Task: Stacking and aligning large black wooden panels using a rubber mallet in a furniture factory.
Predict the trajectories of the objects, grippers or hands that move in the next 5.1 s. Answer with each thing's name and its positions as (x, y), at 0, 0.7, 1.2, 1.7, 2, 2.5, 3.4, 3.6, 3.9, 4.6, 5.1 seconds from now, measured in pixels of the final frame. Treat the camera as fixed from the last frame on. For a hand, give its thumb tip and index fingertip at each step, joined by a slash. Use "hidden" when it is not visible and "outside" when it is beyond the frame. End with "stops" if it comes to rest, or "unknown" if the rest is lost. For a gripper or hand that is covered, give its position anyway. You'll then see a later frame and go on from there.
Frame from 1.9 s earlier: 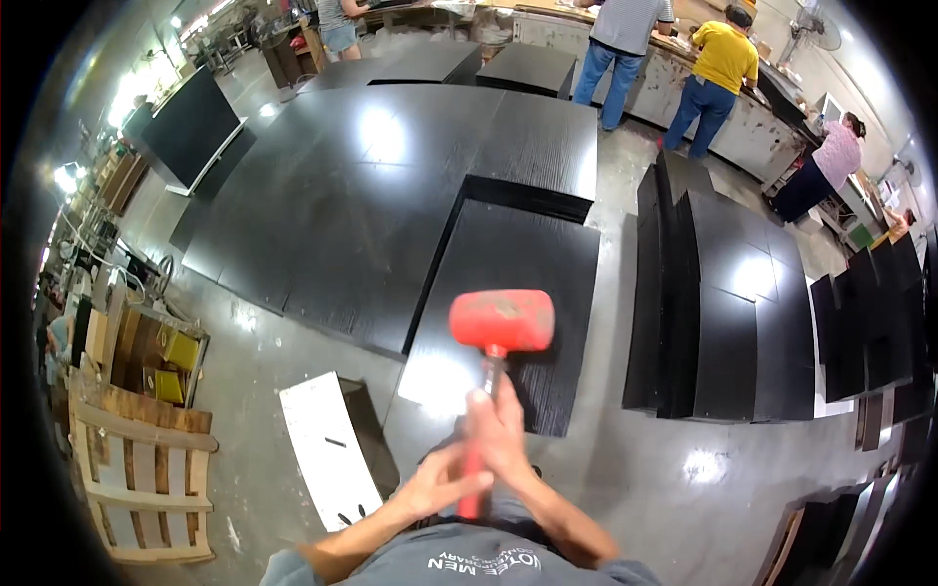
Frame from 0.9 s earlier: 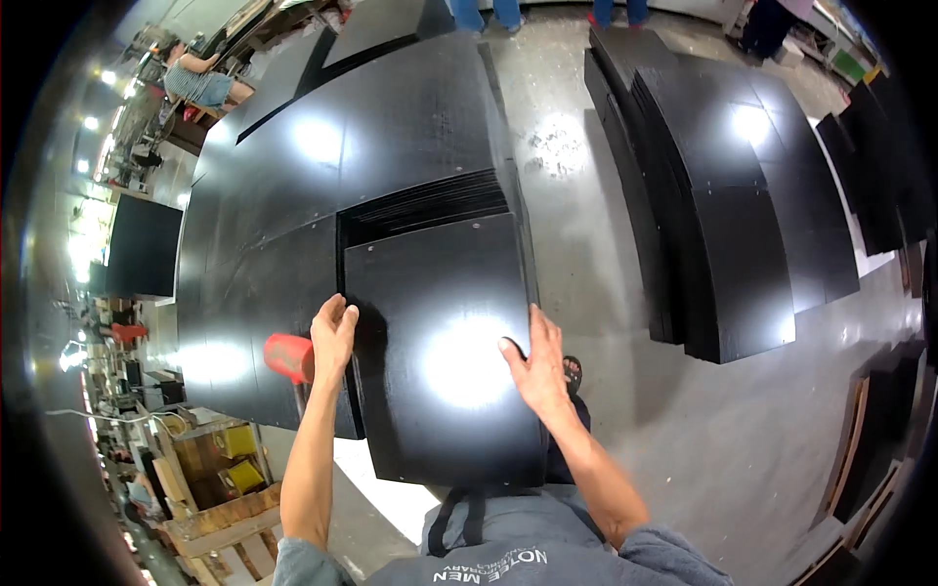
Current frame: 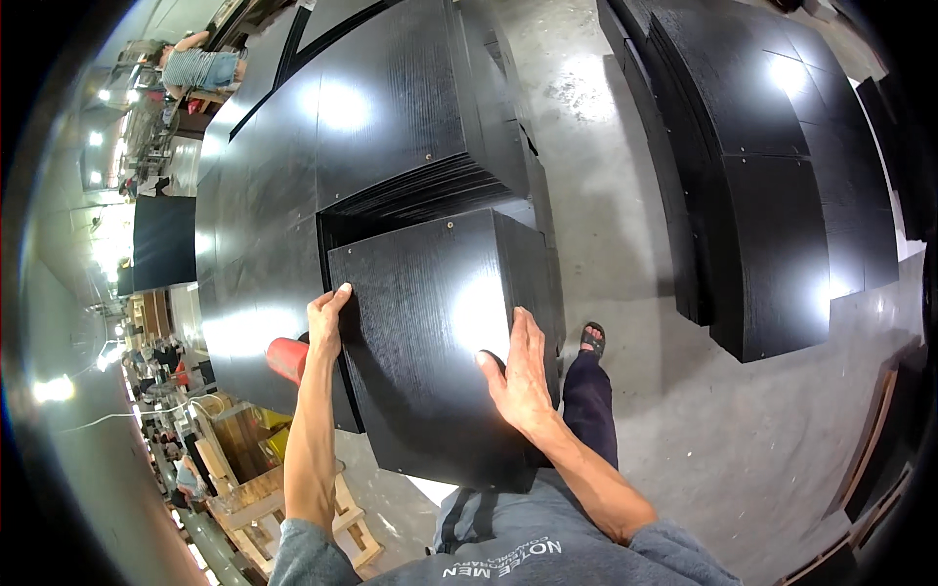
left hand: (346, 289)/(342, 294) (403, 474)/(395, 469) (464, 446)/(467, 440) (462, 450)/(463, 448) (498, 469)/(497, 459) (509, 456)/(496, 460) (503, 463)/(486, 459) (498, 466)/(481, 458) (464, 494)/(461, 480) (393, 469)/(390, 461) (396, 450)/(395, 447)
right hand: (481, 356)/(520, 311) (470, 229)/(466, 189) (410, 238)/(423, 216) (424, 220)/(437, 204) (407, 233)/(387, 214) (362, 455)/(351, 452) (383, 464)/(380, 456) (379, 460)/(377, 456) (385, 467)/(379, 464) (394, 474)/(377, 454) (524, 468)/(547, 448)

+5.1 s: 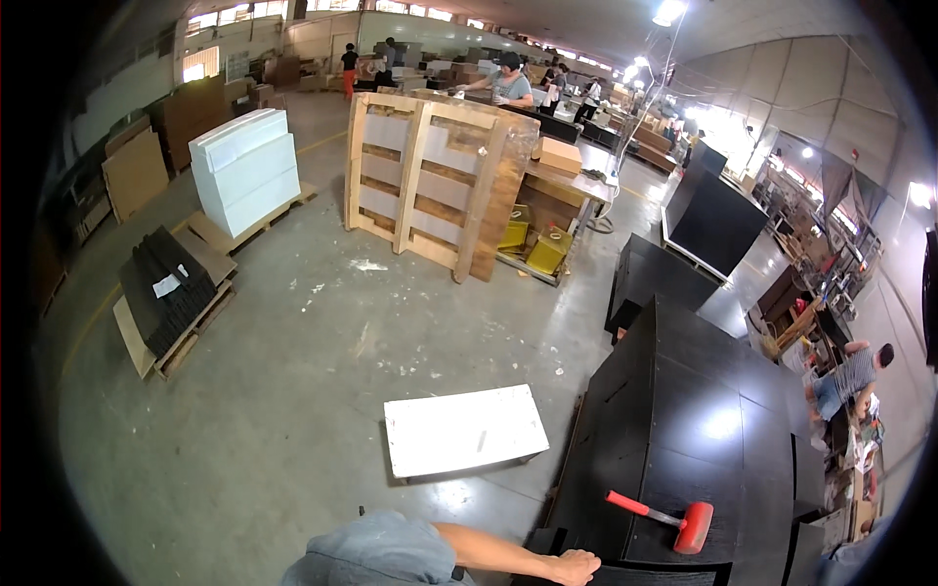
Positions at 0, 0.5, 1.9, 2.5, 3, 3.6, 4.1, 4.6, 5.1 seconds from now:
red rubber mallet: (677, 522) (677, 522) (677, 522) (677, 522) (677, 522) (677, 522) (681, 526) (655, 533) (484, 538)
left hand: (592, 577)/(588, 570) (592, 580)/(595, 572) (581, 571)/(597, 565) (579, 569)/(594, 565) (588, 579)/(597, 567) (596, 578)/(586, 569) (660, 535)/(677, 523) (643, 540)/(626, 538) (485, 548)/(478, 559)
right hand: outside outside outside outside outside outside outside outside outside/(623, 583)

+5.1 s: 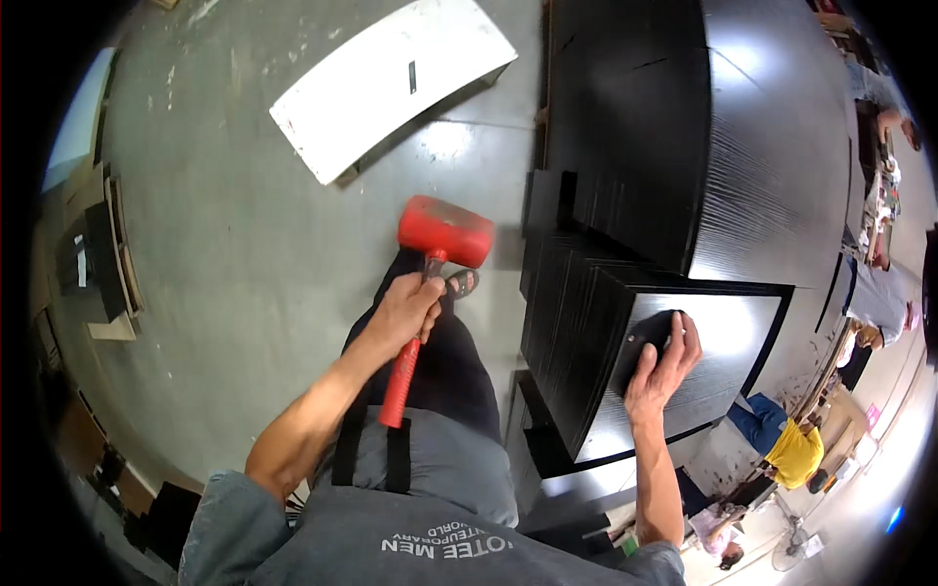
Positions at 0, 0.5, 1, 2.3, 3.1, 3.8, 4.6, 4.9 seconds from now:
red rubber mallet: (435, 261) (507, 190) (544, 205) (536, 201) (553, 194) (542, 194) stops
left hand: (442, 280)/(441, 299) (506, 203)/(499, 213) (544, 215)/(535, 226) (536, 211)/(527, 219) (559, 206)/(538, 216) (546, 210)/(530, 219) (536, 215)/(524, 223) (543, 207)/(532, 217)

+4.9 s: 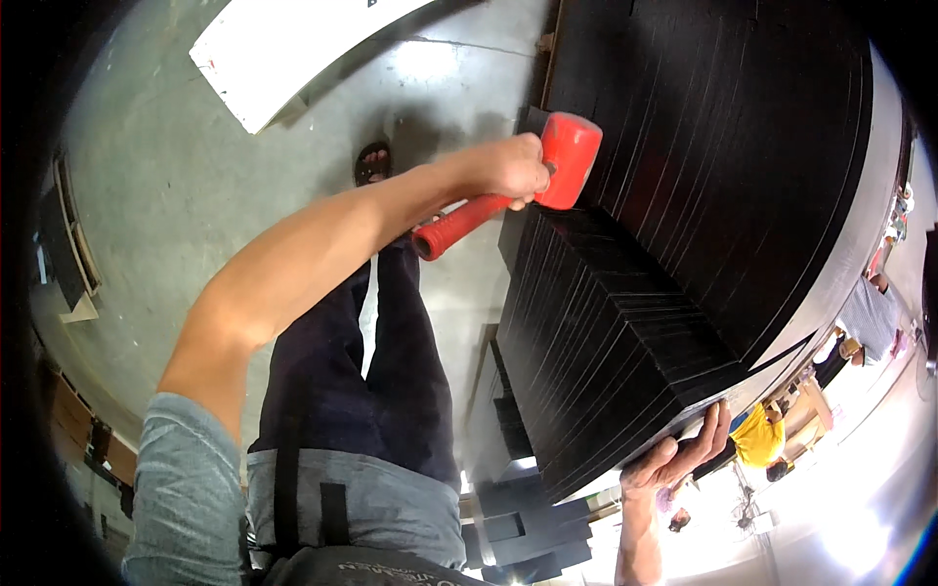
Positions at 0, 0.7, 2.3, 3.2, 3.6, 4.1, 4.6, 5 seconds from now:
red rubber mallet: (548, 171) (535, 167) (600, 223) (588, 217) (582, 215) (569, 212) (592, 238) (550, 342)
left hand: (549, 184)/(530, 197) (532, 179)/(520, 188) (588, 243)/(551, 258) (580, 231)/(549, 247) (573, 236)/(542, 252) (562, 224)/(532, 242) (575, 262)/(528, 279) (479, 426)/(493, 365)

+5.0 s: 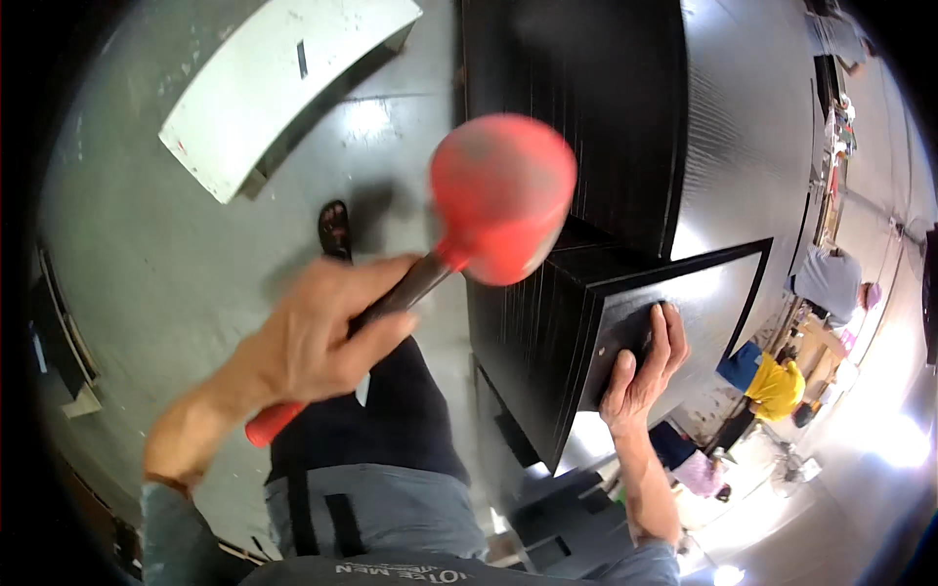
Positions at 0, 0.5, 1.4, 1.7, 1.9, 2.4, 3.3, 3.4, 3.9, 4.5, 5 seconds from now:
red rubber mallet: (454, 252) outside (507, 536) (517, 519) (525, 508) (494, 516) (475, 528) (500, 534) (647, 543) (760, 142) (750, 136)
left hand: (412, 327)/(422, 288) (409, 575)/(437, 554) (602, 280)/(573, 217) (613, 278)/(578, 236) (620, 283)/(584, 243) (609, 258)/(571, 227) (415, 457)/(404, 424) (450, 504)/(440, 472) (535, 580)/(526, 557) (694, 162)/(671, 134) (339, 67)/(341, 73)
right hand: (629, 351)/(660, 310) (450, 557)/(471, 519) (507, 519)/(497, 518) (523, 508)/(512, 503) (529, 498)/(517, 491) (496, 497)/(489, 499) (479, 509)/(472, 509) (502, 519)/(495, 517) (637, 563)/(648, 535) (492, 487)/(489, 464) (492, 472)/(506, 446)

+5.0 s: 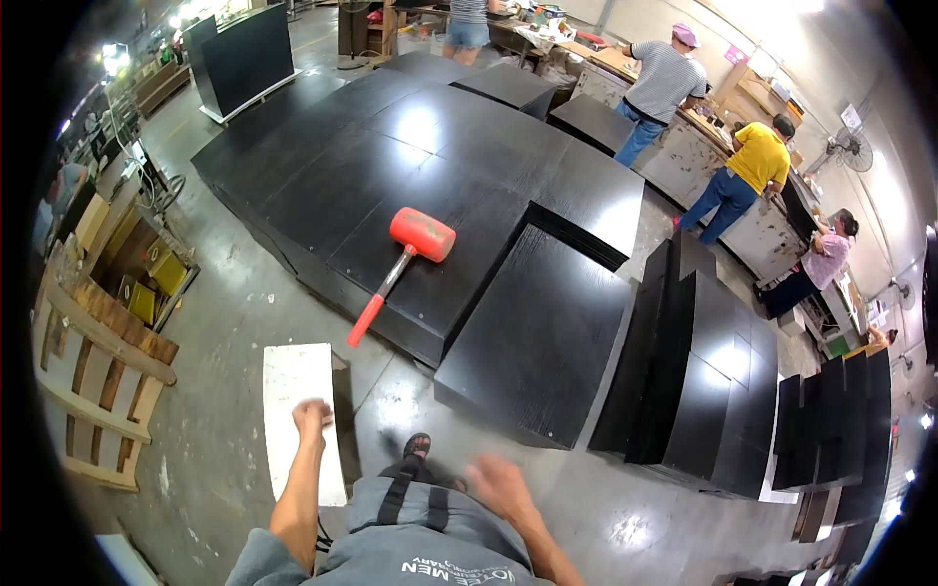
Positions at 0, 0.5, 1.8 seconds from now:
left hand: (322, 405)/(325, 405) (326, 523)/(331, 526) (385, 542)/(367, 540)
right hand: (474, 467)/(475, 453) (461, 507)/(456, 496) (366, 466)/(372, 466)

